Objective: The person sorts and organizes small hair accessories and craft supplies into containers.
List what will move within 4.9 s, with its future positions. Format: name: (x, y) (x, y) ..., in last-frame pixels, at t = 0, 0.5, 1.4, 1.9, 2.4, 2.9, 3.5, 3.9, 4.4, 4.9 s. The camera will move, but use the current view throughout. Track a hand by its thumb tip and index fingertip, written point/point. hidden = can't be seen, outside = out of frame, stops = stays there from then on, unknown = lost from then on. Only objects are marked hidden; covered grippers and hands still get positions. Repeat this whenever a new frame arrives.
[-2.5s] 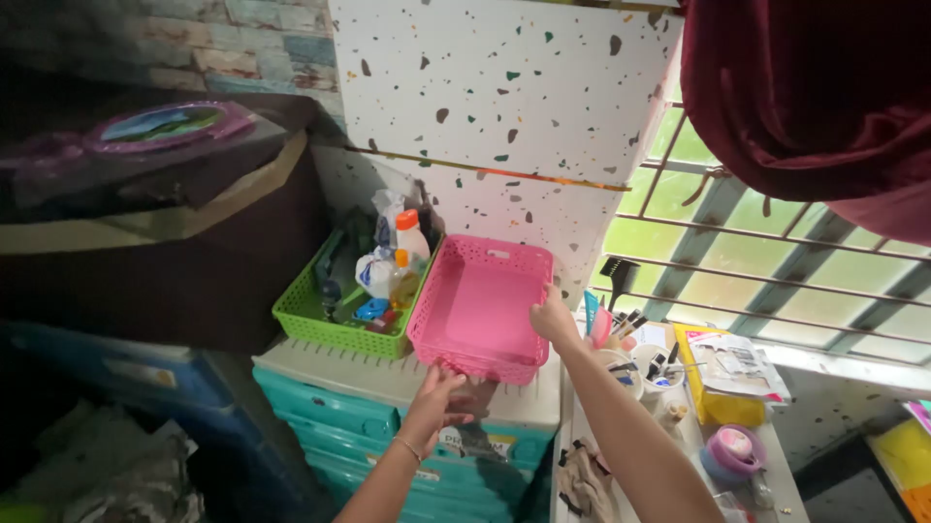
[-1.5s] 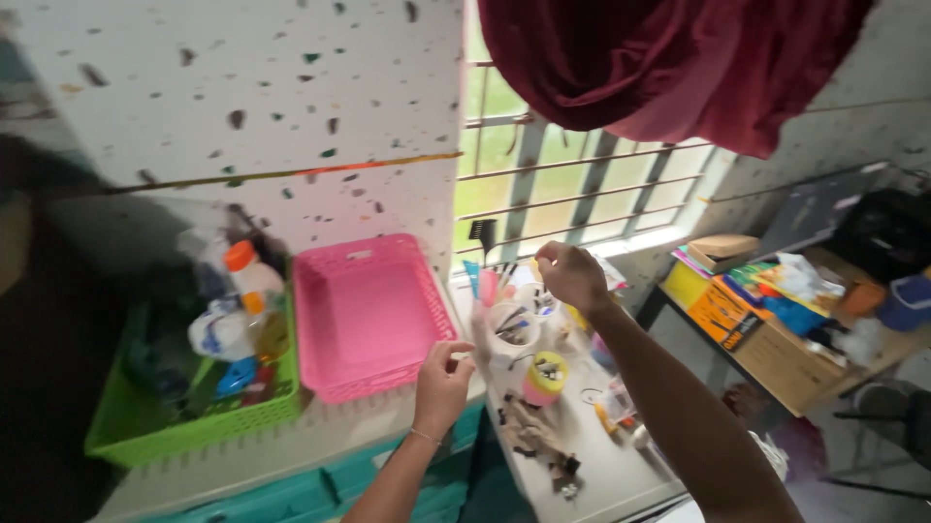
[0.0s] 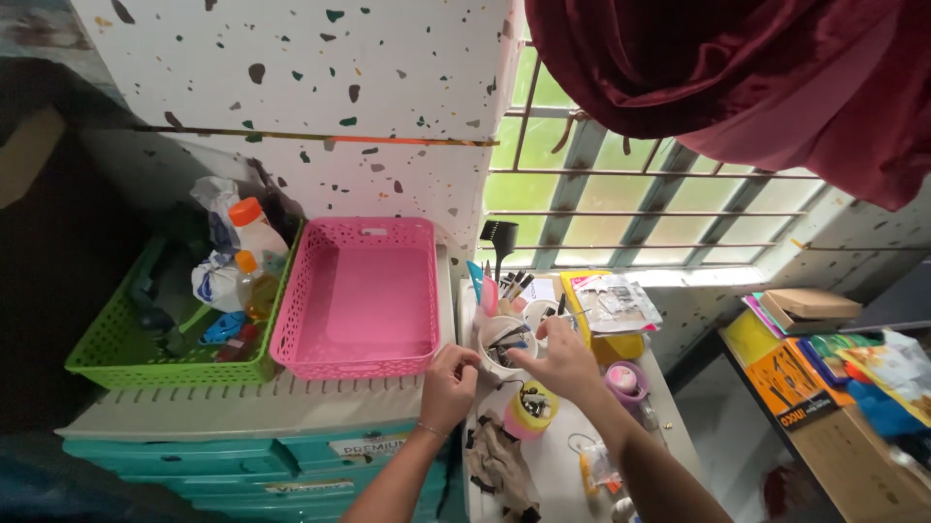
white cup of metal clips: (506, 349) (504, 346) (453, 278) (332, 251) (325, 241) stops
white cup of small tools: (544, 317) (544, 317) (544, 317) (544, 317) (544, 317) (544, 317) (544, 317) (543, 326) (543, 323) (513, 275)
left hand: (468, 364)/(475, 362) (469, 370)/(478, 367) (432, 399)/(439, 396) (444, 412)/(446, 408) (434, 400)/(437, 397) (443, 403)/(450, 386) (475, 371)/(478, 365) (473, 369)/(475, 364) (472, 371)/(475, 367) (462, 375)/(468, 370)
right hand: (513, 355)/(544, 337) (485, 367)/(529, 336) (443, 296)/(484, 251) (313, 263)/(347, 227) (306, 253)/(344, 216) (423, 264)/(434, 233) (561, 316)/(566, 313) (528, 346)/(565, 323) (529, 331)/(563, 322) (502, 299)/(544, 268)

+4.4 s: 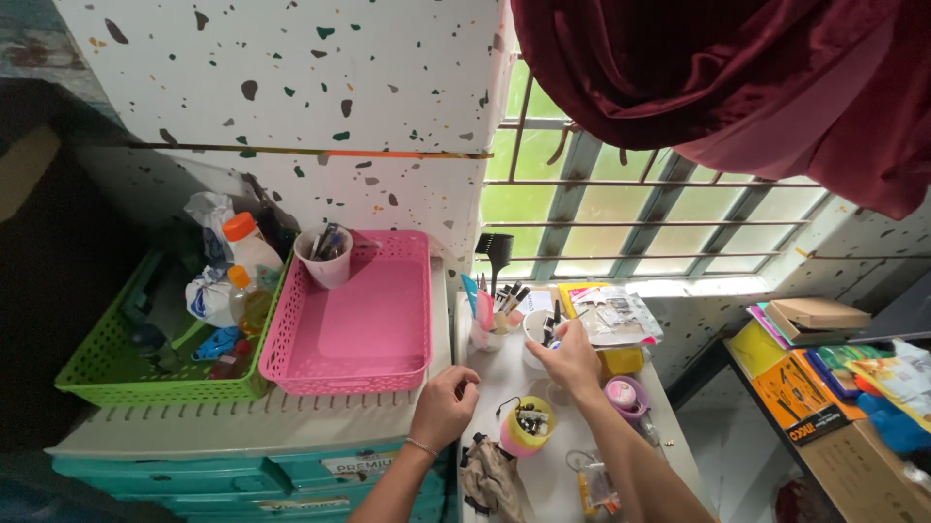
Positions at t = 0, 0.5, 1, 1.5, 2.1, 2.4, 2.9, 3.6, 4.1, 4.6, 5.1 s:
white cup of small tools: (543, 334) (510, 287) (312, 294) stops
cup of brushes and combs: (490, 320) (490, 320) (490, 320) (490, 320) (490, 320) (490, 320) (482, 320) (489, 314) (396, 273) (377, 252) (365, 252)
left hand: (471, 384)/(475, 379) (460, 388)/(467, 382) (428, 413)/(436, 409) (425, 416)/(432, 410) (462, 391)/(471, 387) (461, 389)/(468, 385) (463, 391)/(469, 388) (463, 390)/(468, 389) (460, 397)/(469, 394) (431, 410)/(438, 404) (429, 409)/(436, 407)
right hand: (529, 342)/(563, 333) (499, 311)/(541, 280) (305, 312)/(337, 277) (307, 312)/(339, 285) (542, 251)/(551, 249) (511, 317)/(527, 313) (502, 322)/(502, 328) (517, 319)/(519, 319) (429, 272)/(429, 271) (391, 240)/(385, 259) (376, 248)/(370, 260)

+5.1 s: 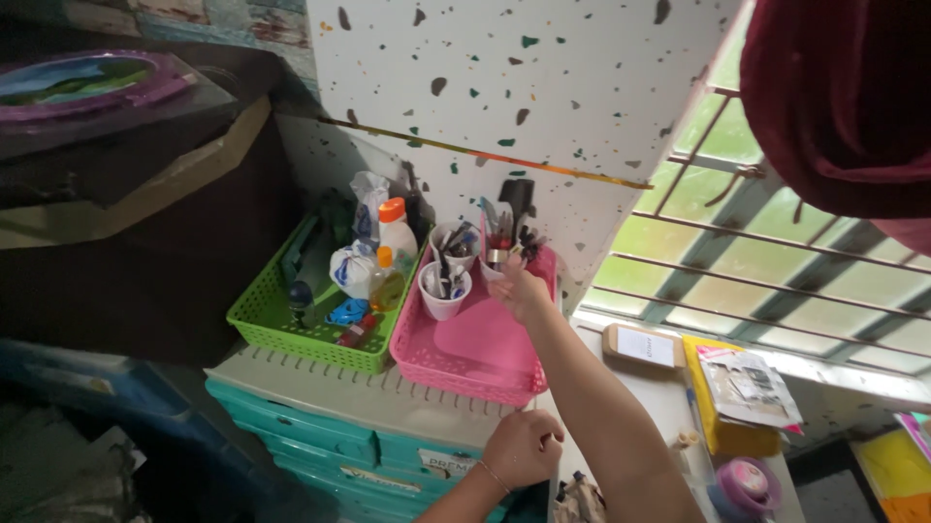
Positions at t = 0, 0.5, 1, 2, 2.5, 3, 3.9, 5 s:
white cup of metal clips: (455, 245) (455, 245) (455, 245) (455, 245) (455, 245) (455, 245) (461, 253) (458, 269)
flat printed plastic packets: (748, 386) (748, 386) (748, 386) (758, 383) (698, 391) (668, 373) (551, 271) (434, 186)
left hand: (550, 439)/(556, 440) (570, 438)/(579, 436) (667, 439)/(671, 421) (678, 418)/(676, 413) (631, 392)/(622, 380) (610, 380)/(606, 363) (464, 268)/(458, 261) (468, 286)/(467, 271)
right hand: (511, 260)/(500, 269) (683, 291)/(681, 276) (827, 392)/(822, 391) (793, 408)/(786, 414) (746, 384)/(737, 389) (704, 328)/(696, 334) (590, 272)/(596, 259) (462, 178)/(454, 164)

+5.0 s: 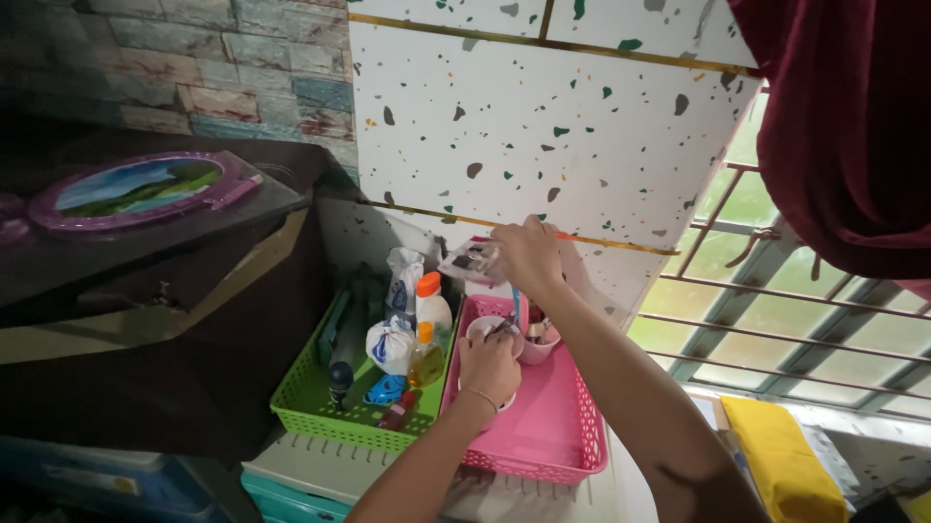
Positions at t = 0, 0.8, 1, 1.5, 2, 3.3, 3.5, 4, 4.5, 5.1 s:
white cup of metal clips: (495, 338) (494, 337) (494, 335) (494, 333) (505, 336) (500, 334) (503, 334) (501, 329) (501, 323) (497, 319)
flat printed plastic packets: (476, 261) (496, 285) (493, 289) (499, 270) (504, 249) (510, 254) (512, 278) (494, 285) (514, 287) (514, 287)
left hand: (511, 359)/(509, 342) (512, 366)/(507, 348) (508, 359)/(507, 351) (511, 356)/(507, 344) (497, 275)/(488, 276) (496, 333)/(494, 333) (499, 327)/(495, 311) (503, 351)/(495, 341) (506, 342)/(495, 339) (500, 344)/(498, 328)
right hand: (503, 252)/(495, 239) (505, 262)/(502, 260) (507, 269)/(498, 265) (518, 252)/(510, 244) (533, 269)/(533, 264) (537, 238)/(536, 229) (537, 254)/(534, 246) (510, 274)/(505, 268) (570, 320)/(568, 319) (549, 339)/(557, 340)

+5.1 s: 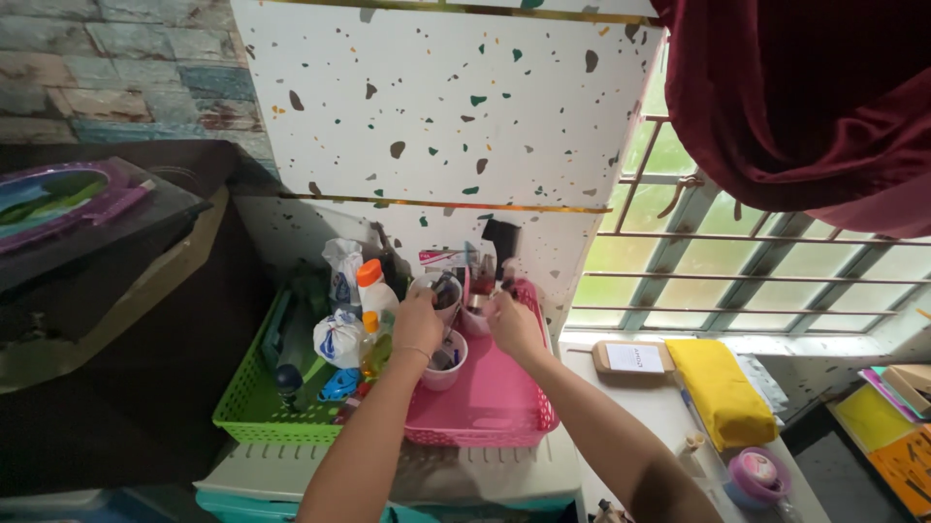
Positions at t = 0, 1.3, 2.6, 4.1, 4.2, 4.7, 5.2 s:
yellow pouch of sachets: (722, 391) (726, 380) (622, 296) (521, 334) (519, 330) (522, 332) (514, 324)
left hand: (442, 319)/(438, 305) (713, 389)/(695, 382) (598, 327)/(579, 308) (490, 306)/(490, 302) (488, 307)/(489, 302) (481, 304)/(481, 300) (501, 358)/(483, 336)
right hand: (490, 308)/(498, 308) (761, 393)/(760, 411) (639, 338)/(656, 311) (516, 352)/(538, 343) (513, 344)/(536, 335) (514, 351)/(539, 342) (513, 361)/(542, 342)

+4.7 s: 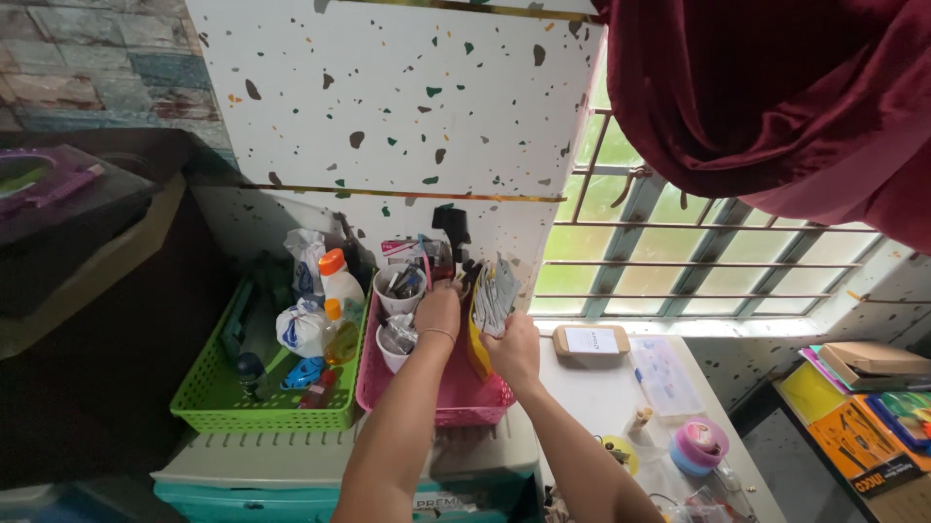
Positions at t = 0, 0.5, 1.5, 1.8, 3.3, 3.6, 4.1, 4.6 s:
yellow pouch of sachets: (490, 315) (482, 308) (483, 309) (485, 315) (513, 344) (514, 357) (532, 314) (484, 316)
left hand: (451, 291)/(451, 288) (470, 341)/(453, 321) (475, 329)/(447, 315) (470, 340)/(457, 329) (463, 345)/(483, 328) (466, 347)/(488, 328) (473, 311)/(467, 322) (468, 308)/(493, 319)
right hand: (483, 334)/(506, 324) (482, 343)/(509, 325) (487, 348)/(506, 328) (480, 365)/(495, 343) (551, 357)/(557, 303) (551, 374)/(540, 344) (549, 331)/(572, 324) (526, 336)/(517, 316)

